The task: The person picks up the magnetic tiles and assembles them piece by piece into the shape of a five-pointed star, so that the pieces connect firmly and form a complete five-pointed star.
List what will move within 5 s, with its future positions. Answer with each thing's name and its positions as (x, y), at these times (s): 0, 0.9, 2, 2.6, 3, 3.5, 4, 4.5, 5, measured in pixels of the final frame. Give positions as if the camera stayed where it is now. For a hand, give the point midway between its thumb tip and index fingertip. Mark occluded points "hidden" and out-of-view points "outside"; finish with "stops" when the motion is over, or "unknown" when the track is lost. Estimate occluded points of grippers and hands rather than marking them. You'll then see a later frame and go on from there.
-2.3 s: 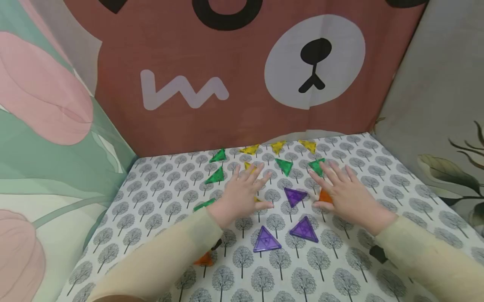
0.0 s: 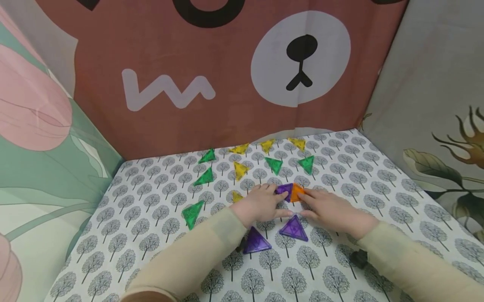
purple triangle tile: (293, 228) (290, 229) (304, 207) (303, 202) (304, 200) stops
purple triangle tile: (256, 242) (256, 242) (256, 242) (256, 242) (256, 242) (256, 242) (262, 241) (266, 238) (280, 227)
right hand: (302, 203) (299, 236) (310, 224) (310, 219) (311, 214) (313, 210) stops

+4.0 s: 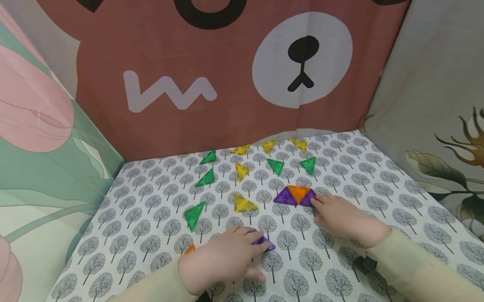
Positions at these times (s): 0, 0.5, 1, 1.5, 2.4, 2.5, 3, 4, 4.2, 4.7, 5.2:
purple triangle tile: (264, 242) (268, 240) (282, 228) (285, 216) (285, 211) stops
orange triangle tile: (190, 250) (190, 250) (190, 250) (190, 250) (190, 250) (190, 250) (190, 250) (191, 262) (191, 261) (214, 253) (233, 249)
left hand: (272, 262) (269, 264) (287, 252) (292, 237) (292, 229) (293, 229) (290, 228) (198, 264) (195, 272) (220, 269) (239, 264)

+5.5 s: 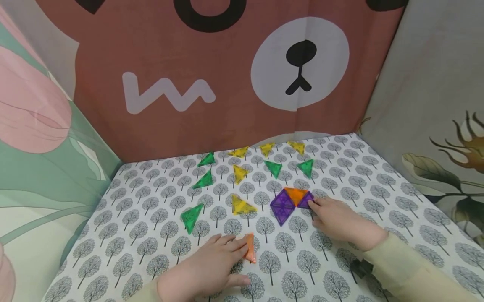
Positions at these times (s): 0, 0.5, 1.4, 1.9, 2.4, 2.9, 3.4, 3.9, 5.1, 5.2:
orange triangle tile: (248, 248) (282, 247) (312, 228) (315, 220) (316, 217) (314, 217) (312, 211) stops
left hand: (253, 264) (286, 265) (315, 240) (320, 230) (324, 232) (319, 220) (251, 199) (196, 213) (192, 225) (192, 225)
right hand: (312, 212) (313, 209) (316, 211) (318, 212) (317, 211) (315, 211) (318, 209) (312, 205) (238, 211) (239, 213)

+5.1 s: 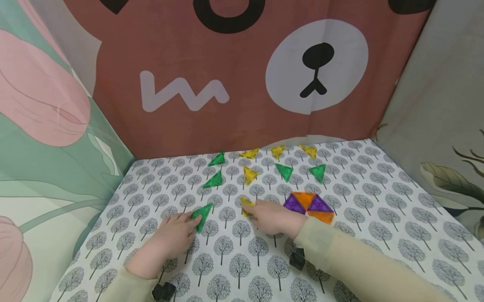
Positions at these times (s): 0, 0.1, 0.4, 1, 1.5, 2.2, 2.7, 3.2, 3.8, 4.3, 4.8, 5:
green triangle tile: (202, 214) (202, 214) (204, 214) (211, 213) (215, 213) (224, 213) stops
yellow triangle tile: (247, 206) (247, 206) (248, 206) (247, 209) (243, 212) (240, 213) stops
left hand: (200, 224) (201, 224) (203, 223) (211, 223) (216, 223) (226, 223) (229, 224) (230, 223) (229, 223) (220, 195) (221, 182) (223, 182)
right hand: (247, 213) (248, 215) (254, 216) (259, 216) (259, 219) (256, 220) unknown

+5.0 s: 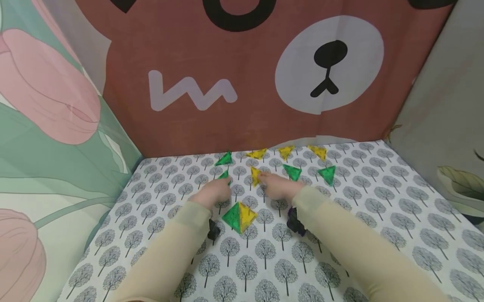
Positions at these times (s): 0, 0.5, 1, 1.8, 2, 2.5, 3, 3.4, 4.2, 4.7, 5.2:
green triangle tile: (224, 175) (225, 177) (227, 179) (229, 177) (230, 177) (235, 178) (242, 178) (245, 178) stops
left hand: (230, 183) (231, 185) (231, 187) (235, 183) (236, 184) (240, 185) (243, 184) (245, 184) unknown

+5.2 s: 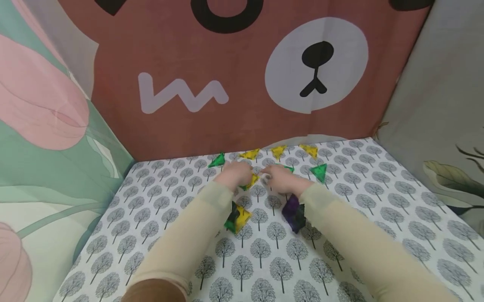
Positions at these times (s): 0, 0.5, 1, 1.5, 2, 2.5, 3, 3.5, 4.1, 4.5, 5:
green triangle tile: (319, 172) (315, 170) (323, 166) (320, 165) (317, 167) (316, 169) (314, 169) (312, 169) (310, 170) stops
left hand: (251, 175) (283, 176) (296, 184) (292, 190) (285, 191) (281, 190) (282, 182) (289, 182) (283, 183) (283, 180) (283, 179)
right hand: (268, 175) (318, 167) (316, 179) (317, 181) (318, 178) (320, 178) (320, 176) (313, 176) stops

